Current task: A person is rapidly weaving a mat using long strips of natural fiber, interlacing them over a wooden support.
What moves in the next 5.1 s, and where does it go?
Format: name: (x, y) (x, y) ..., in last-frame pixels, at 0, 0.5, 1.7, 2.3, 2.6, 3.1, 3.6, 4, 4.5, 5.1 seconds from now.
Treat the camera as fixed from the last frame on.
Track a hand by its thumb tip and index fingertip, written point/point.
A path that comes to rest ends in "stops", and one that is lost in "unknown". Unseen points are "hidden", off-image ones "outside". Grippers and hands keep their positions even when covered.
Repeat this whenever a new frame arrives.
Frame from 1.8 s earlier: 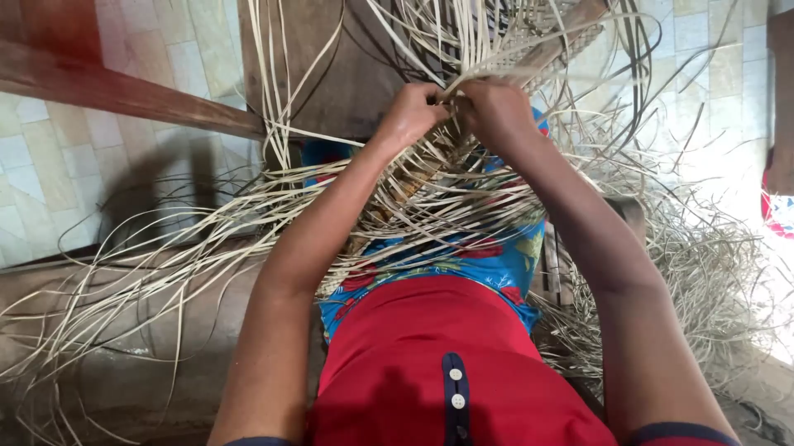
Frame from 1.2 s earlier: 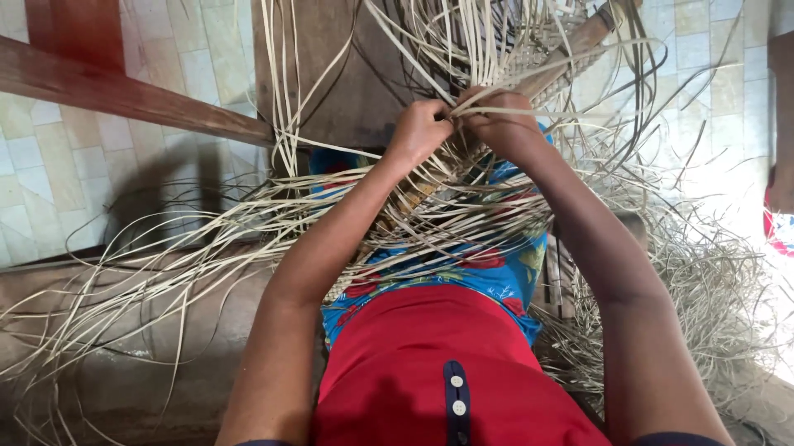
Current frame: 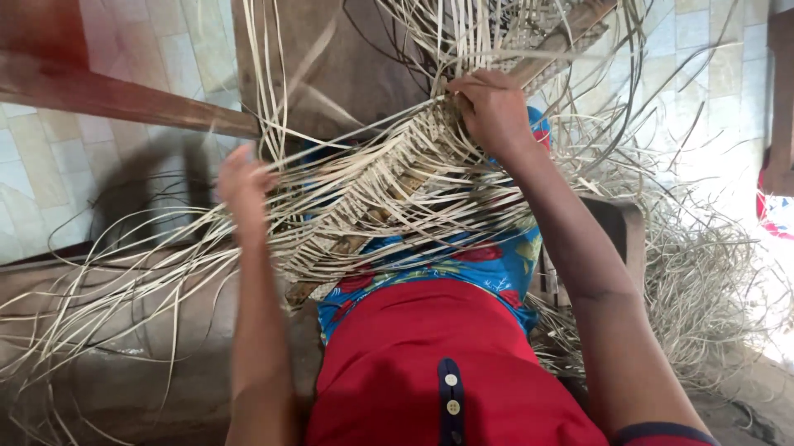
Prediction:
left hand: (265, 171)/(254, 146) (143, 290)/(143, 291) (437, 100)/(427, 111) (438, 101)/(440, 109) (440, 95)/(445, 102) (446, 111)/(449, 110) (443, 92)/(443, 108) (450, 94)/(447, 104) (453, 104)/(446, 106) (455, 96)/(460, 91)
right hand: (460, 92)/(448, 86) (448, 96)/(448, 96) (450, 84)/(448, 94) (453, 127)/(454, 138) (449, 127)/(456, 141) (475, 30)/(480, 44) (465, 128)/(467, 140) (467, 115)/(479, 127) (464, 75)/(459, 87) (466, 73)/(487, 100)

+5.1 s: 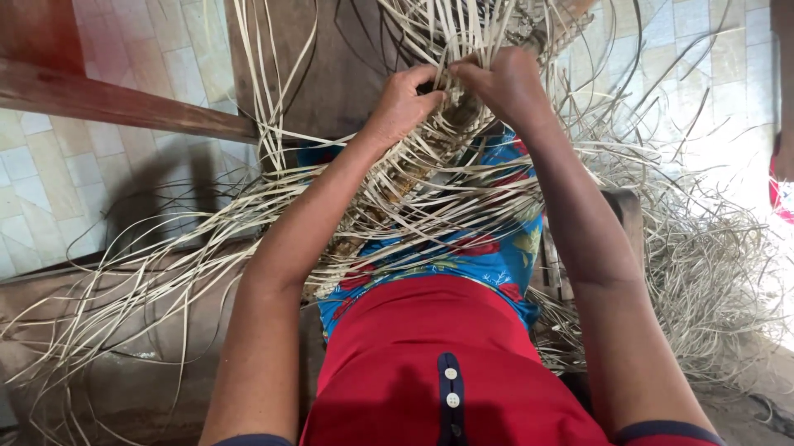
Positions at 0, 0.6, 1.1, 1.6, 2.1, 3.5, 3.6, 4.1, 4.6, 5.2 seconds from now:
partly woven fiber mat on wooden stick: (427, 146) (429, 148) (432, 149) (439, 149) (437, 148) (438, 158) (436, 160) (434, 150) (429, 153) (428, 148)
left hand: (446, 93)/(451, 87) (448, 86)/(450, 84) (449, 96)/(422, 107) (448, 101)/(428, 110) (452, 102)/(453, 110) (454, 111)/(448, 113) (441, 94)/(430, 80) (227, 166)/(232, 159) (88, 290)/(98, 294) (421, 89)/(417, 95)
right hand: (455, 69)/(477, 94) (453, 108)/(452, 114) (545, 80)/(551, 69) (786, 90)/(767, 87) (471, 98)/(469, 113) (370, 209)/(341, 178) (334, 250)/(291, 225) (470, 95)/(472, 109) (466, 94)/(459, 91) (455, 101)/(445, 90)

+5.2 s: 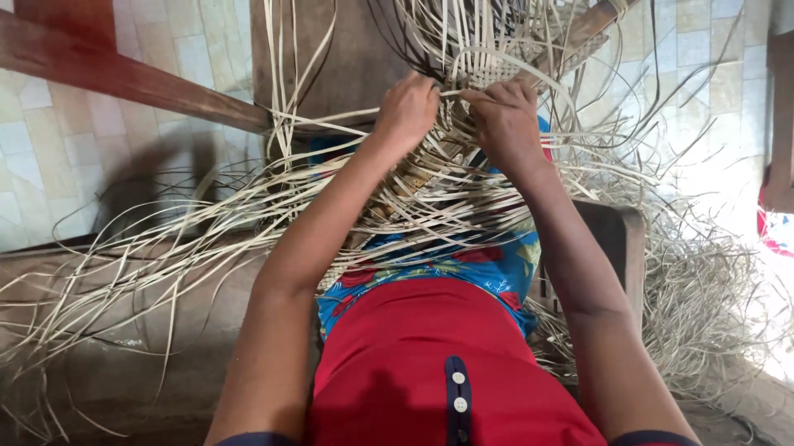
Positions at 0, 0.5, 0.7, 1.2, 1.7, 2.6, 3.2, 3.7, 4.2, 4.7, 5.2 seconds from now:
left hand: (439, 93)/(434, 99) (450, 99)/(439, 112) (447, 103)/(440, 108) (451, 98)/(446, 110) (451, 96)/(449, 107) (460, 95)/(456, 109) (464, 94)/(463, 102) (467, 107)/(460, 106) (466, 97)/(465, 98) (459, 101)/(465, 97) (462, 90)/(459, 99)
right hand: (472, 107)/(464, 95) (469, 92)/(463, 93) (461, 82)/(466, 98) (452, 127)/(451, 130) (463, 105)/(466, 124) (470, 125)/(475, 137) (476, 103)/(482, 114) (471, 70)/(482, 80) (494, 73)/(492, 45) (490, 82)/(491, 85) (475, 114)/(481, 115)

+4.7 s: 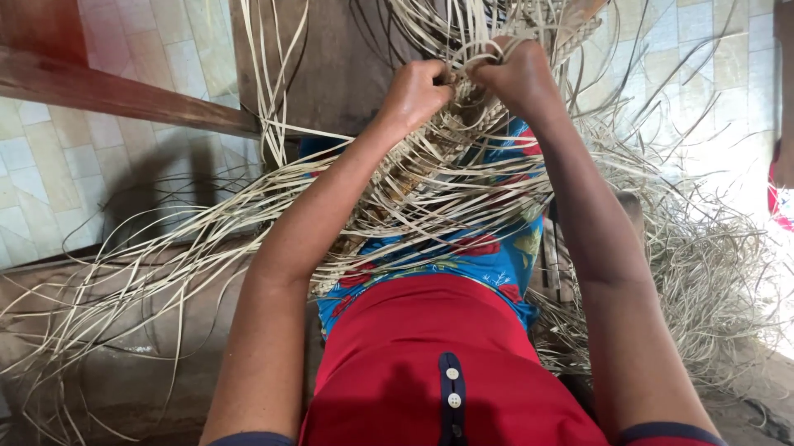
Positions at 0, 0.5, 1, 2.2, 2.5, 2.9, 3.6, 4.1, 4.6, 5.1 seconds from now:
left hand: (448, 96)/(453, 91) (450, 84)/(448, 93) (460, 94)/(458, 98) (459, 90)/(444, 104) (464, 96)/(463, 98) (466, 95)/(453, 100) (468, 87)/(442, 92) (282, 121)/(289, 102) (70, 283)/(87, 295) (419, 93)/(422, 70)
right hand: (476, 74)/(478, 78) (463, 109)/(469, 109) (555, 75)/(563, 67) (693, 194)/(659, 193) (481, 92)/(473, 96) (478, 88)/(460, 85) (462, 114)/(434, 97) (443, 68)/(426, 23) (456, 76)/(453, 80) (457, 81)/(463, 87)

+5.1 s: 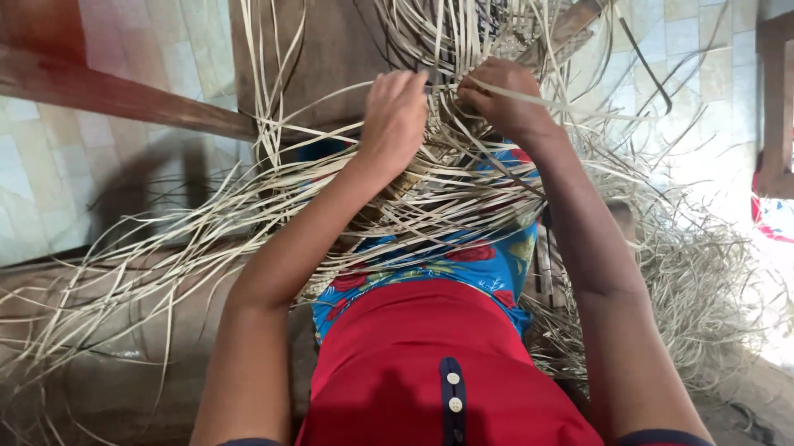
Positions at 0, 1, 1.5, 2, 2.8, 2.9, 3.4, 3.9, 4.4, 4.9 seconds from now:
left hand: (419, 99)/(422, 77) (433, 93)/(422, 108) (437, 89)/(421, 104) (443, 88)/(442, 100) (448, 97)/(434, 105) (449, 96)/(439, 104) (444, 87)/(447, 95) (454, 85)/(439, 102) (458, 84)/(444, 96) (457, 86)/(457, 64)
right hand: (457, 88)/(462, 94) (436, 69)/(438, 81) (441, 119)/(442, 128) (446, 114)/(454, 117) (464, 64)/(457, 70) (465, 55)/(458, 60) (464, 59)/(476, 78) (463, 100)/(475, 110) (466, 67)/(495, 87) (481, 39)/(488, 47)

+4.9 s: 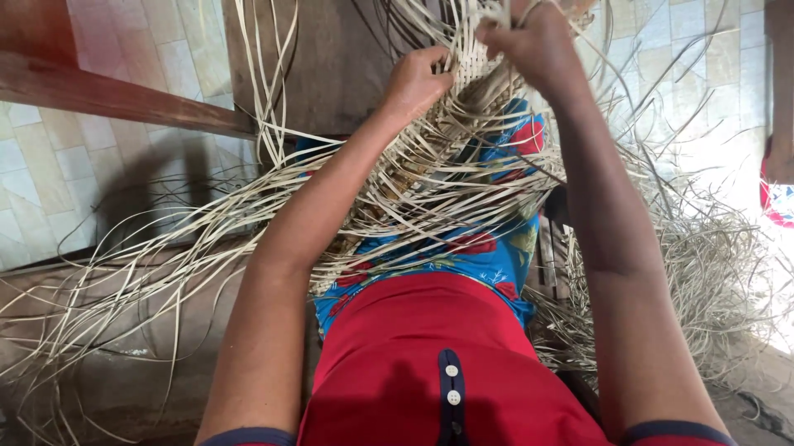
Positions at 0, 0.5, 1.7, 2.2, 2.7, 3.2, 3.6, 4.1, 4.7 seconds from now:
partly woven fiber mat on wooden stick: (429, 141) (427, 141) (433, 151) (436, 148) (434, 150) (433, 165) (434, 156) (435, 161) (436, 149)
left hand: (453, 80)/(453, 56) (455, 76)/(455, 75) (456, 88)/(454, 92) (459, 94)/(463, 82) (467, 99)/(458, 95) (442, 92)/(435, 83) (199, 170)/(203, 156) (138, 269)/(136, 258) (430, 92)/(431, 103)
right hand: (476, 31)/(484, 38) (468, 46)/(474, 53) (702, 71)/(681, 112) (480, 93)/(470, 95) (463, 99)/(464, 110) (385, 120)/(361, 105) (414, 103)/(403, 74) (518, 88)/(523, 92) (510, 100)/(508, 114)

